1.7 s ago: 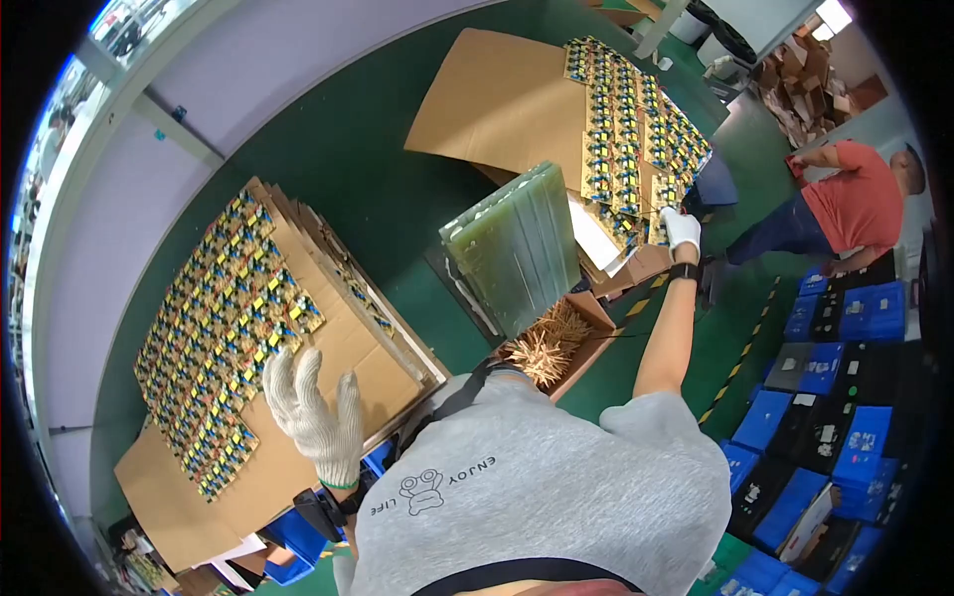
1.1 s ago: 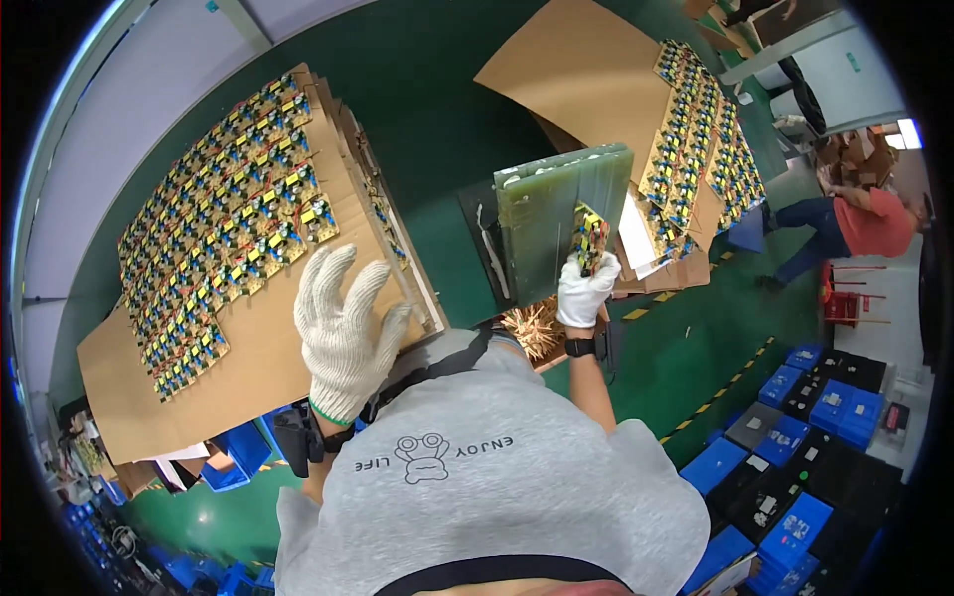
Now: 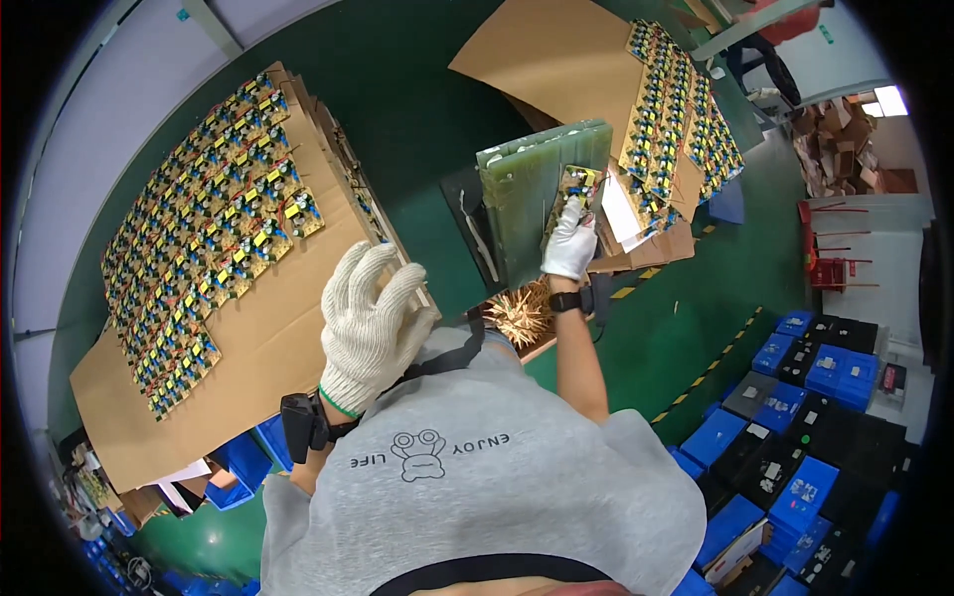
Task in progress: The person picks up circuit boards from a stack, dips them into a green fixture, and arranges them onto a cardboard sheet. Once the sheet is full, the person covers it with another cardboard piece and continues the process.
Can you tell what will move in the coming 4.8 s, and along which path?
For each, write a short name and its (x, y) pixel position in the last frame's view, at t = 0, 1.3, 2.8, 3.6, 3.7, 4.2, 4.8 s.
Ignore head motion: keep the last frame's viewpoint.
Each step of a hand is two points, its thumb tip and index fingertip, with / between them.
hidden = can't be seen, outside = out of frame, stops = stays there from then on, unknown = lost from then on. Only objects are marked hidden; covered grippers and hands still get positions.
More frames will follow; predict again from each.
yellow circuit board strip: (575, 198) (362, 325) (253, 402) (270, 372) (272, 386) (269, 384) (252, 382)
small yellow circuit board: hidden hidden (261, 348) (212, 339) stops
small yellow circuit board: hidden hidden hidden hidden hidden (276, 317) (238, 320)
left hand: (417, 314)/(417, 272) (358, 354)/(331, 291) (265, 413)/(229, 386) (277, 392)/(241, 361) (279, 393)/(236, 358) (271, 376)/(245, 352) (270, 379)/(218, 346)
right hand: (571, 197)/(574, 207) (352, 261)/(351, 260) (269, 299)/(265, 257) (250, 340)/(259, 333) (250, 340)/(265, 348) (268, 312)/(280, 274) (261, 333)/(250, 299)

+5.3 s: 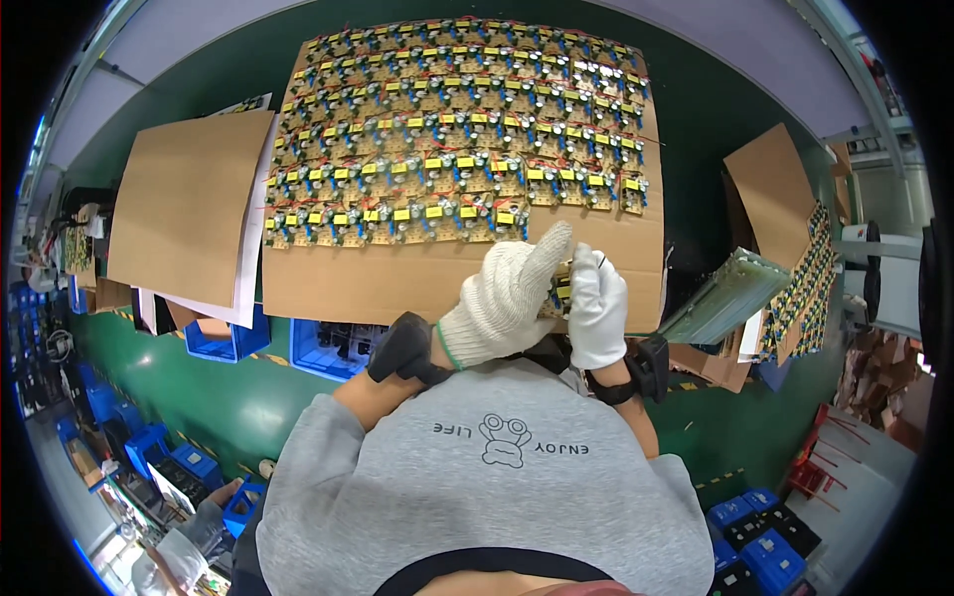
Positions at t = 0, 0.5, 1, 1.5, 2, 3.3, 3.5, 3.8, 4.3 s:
yellow circuit board strip: (559, 291) (555, 271) (550, 252) (547, 229) hidden hidden hidden hidden hidden
yellow circuit board strip: hidden hidden hidden hidden hidden (774, 349) (802, 342) (800, 348) (793, 369)
yellow circuit board strip: hidden hidden hidden hidden hidden (799, 306) (807, 309) (808, 315) (795, 325)
small yellow circuit board: hidden (600, 268) (598, 252) (577, 234) (597, 235) stops
left hand: (551, 311)/(562, 228) (558, 295)/(587, 217) (539, 267)/(560, 221) (539, 255)/(544, 205) (556, 246)/(531, 178) (675, 276)/(701, 234) (670, 276)/(696, 234) (677, 282)/(706, 247) (765, 285)/(768, 340)
right hand: (574, 250)/(567, 277) (599, 244)/(628, 237) (585, 273)/(608, 223) (571, 261)/(591, 217) (613, 245)/(664, 203) (782, 345)/(783, 353) (793, 349)/(800, 353) (793, 355)/(801, 357) (793, 372)/(809, 365)

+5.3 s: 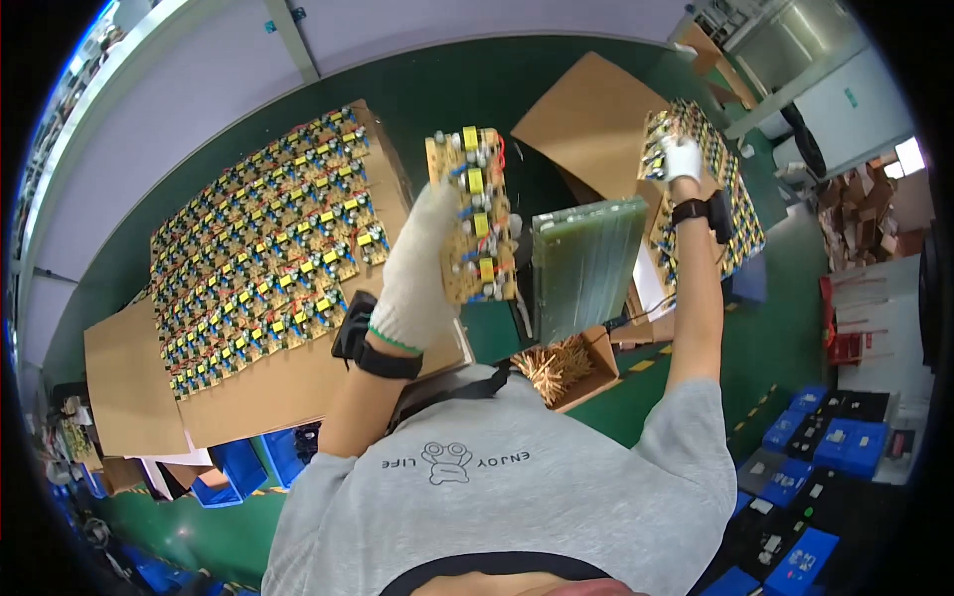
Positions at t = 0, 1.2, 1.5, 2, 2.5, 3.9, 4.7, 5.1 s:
yellow circuit board strip: (473, 216) (620, 265) (623, 264) (629, 265) (512, 322) (406, 303) (372, 382) (322, 382)
yellow circuit board strip: (657, 146) (632, 157) stops
left hand: (436, 185)/(489, 187) (520, 273)/(493, 230) (515, 270)/(491, 232) (518, 297)/(500, 257) (527, 318)/(539, 310) (417, 322)/(418, 286) (345, 397)/(358, 360) (315, 391)/(322, 361)
right hand: (658, 134)/(665, 142) (603, 265)/(621, 267) (612, 263)/(627, 266) (644, 268)/(637, 262) (503, 345)/(527, 284) (422, 293)/(425, 280) (384, 295)/(390, 337) (406, 325)/(420, 265)

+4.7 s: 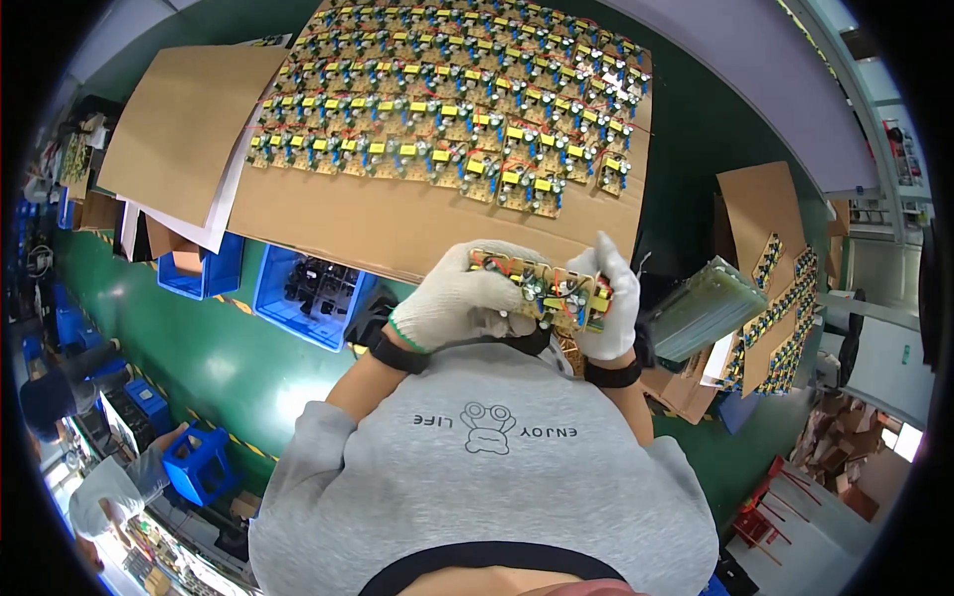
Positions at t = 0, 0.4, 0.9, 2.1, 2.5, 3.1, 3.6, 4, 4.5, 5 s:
yellow circuit board strip: (540, 291) (477, 256) (478, 248) (518, 249) (504, 249) (346, 211) (253, 194) stops
small yellow circuit board: hidden (588, 256) (573, 203) (573, 203) hidden hidden hidden hidden hidden hidden
small yellow circuit board: hidden hidden hidden hidden hidden (335, 206) (312, 216) (287, 190) (267, 192) (267, 192)
left hand: (516, 290)/(531, 259) (474, 261)/(486, 234) (475, 258)/(488, 228) (530, 250)/(529, 245) (475, 214)/(482, 215) (254, 173)/(238, 164) (269, 215)/(252, 179) (268, 207)/(253, 172) (211, 189)/(207, 166) (292, 166)/(275, 136)
right hand: (612, 227)/(583, 263) (579, 258)/(620, 220) (568, 220)/(597, 188) (597, 229)/(620, 193) (516, 214)/(514, 229) (316, 214)/(348, 173) (323, 241)/(333, 197) (290, 218)/(301, 177) (303, 204)/(335, 164) (755, 343)/(746, 357)

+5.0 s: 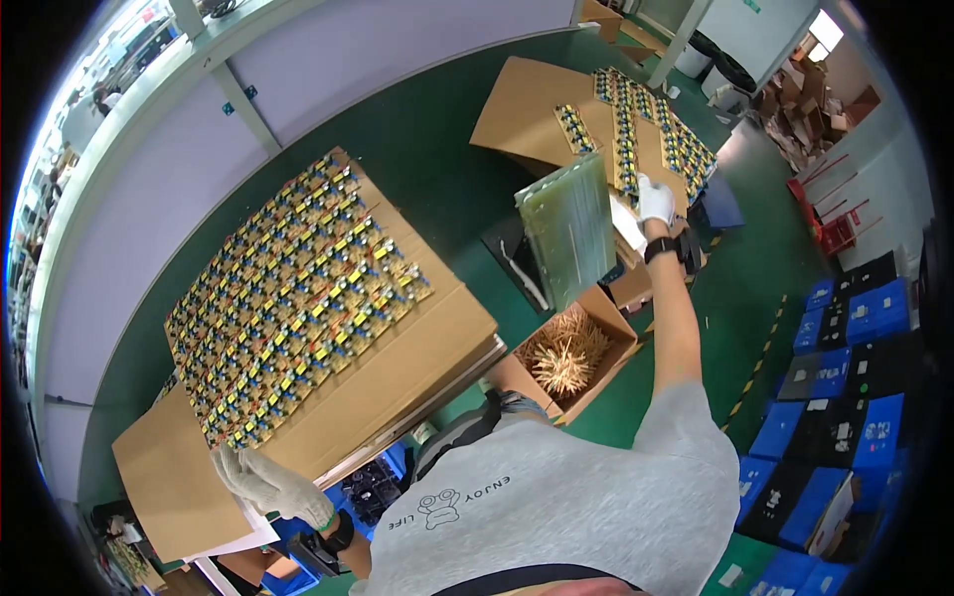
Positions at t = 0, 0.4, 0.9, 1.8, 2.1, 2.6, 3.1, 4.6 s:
yellow circuit board strip: (626, 171) (631, 171) (586, 222) (585, 215) (583, 216) (505, 314) (358, 403) (287, 497)
left hand: (246, 454)/(223, 447) (331, 403)/(298, 387) (371, 356)/(342, 338) (432, 333)/(413, 308) (437, 339)/(406, 316) (465, 327)/(461, 304) (368, 412)/(315, 391) (312, 501)/(257, 480)
right hand: (637, 174)/(648, 187) (614, 170)/(612, 170) (571, 233)/(586, 228) (577, 218)/(597, 216) (581, 219)/(592, 221) (525, 251)/(517, 200) (345, 358)/(358, 377) (285, 483)/(286, 472)

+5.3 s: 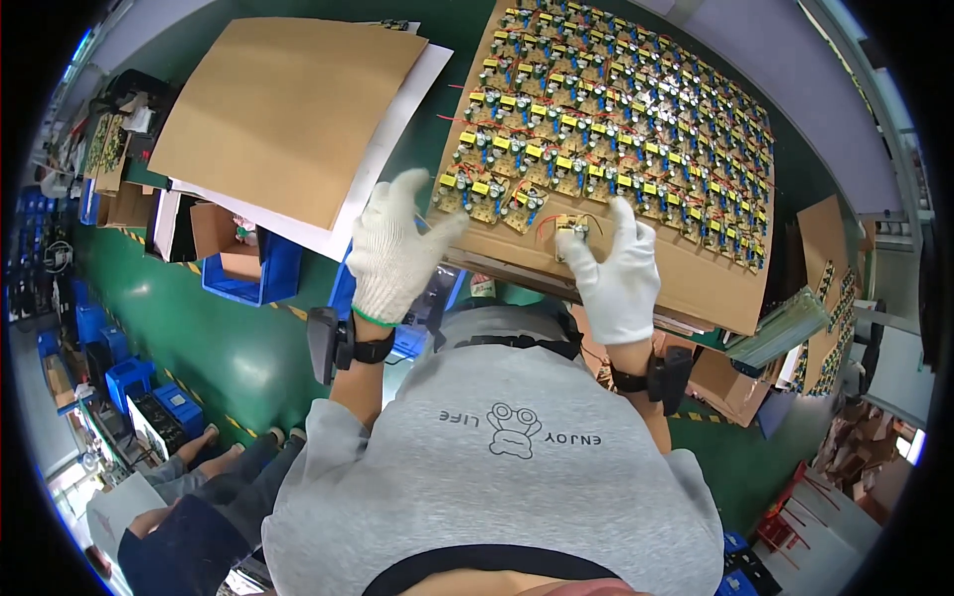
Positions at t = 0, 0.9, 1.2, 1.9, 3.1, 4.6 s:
yellow circuit board strip: (572, 238) (574, 267) (602, 278) (543, 296) (558, 225) hidden
small yellow circuit board: hidden hidden hidden (614, 258) (592, 227) hidden
left hand: (457, 221)/(423, 177) (566, 297)/(575, 203) (568, 293)/(601, 224) (535, 304)/(561, 262) (553, 262)/(574, 203) (647, 238)/(646, 210)
right hand: (567, 233)/(620, 209) (567, 254)/(570, 246) (595, 254)/(599, 263) (616, 255)/(657, 233) (642, 258)/(679, 235) (834, 318)/(830, 323)

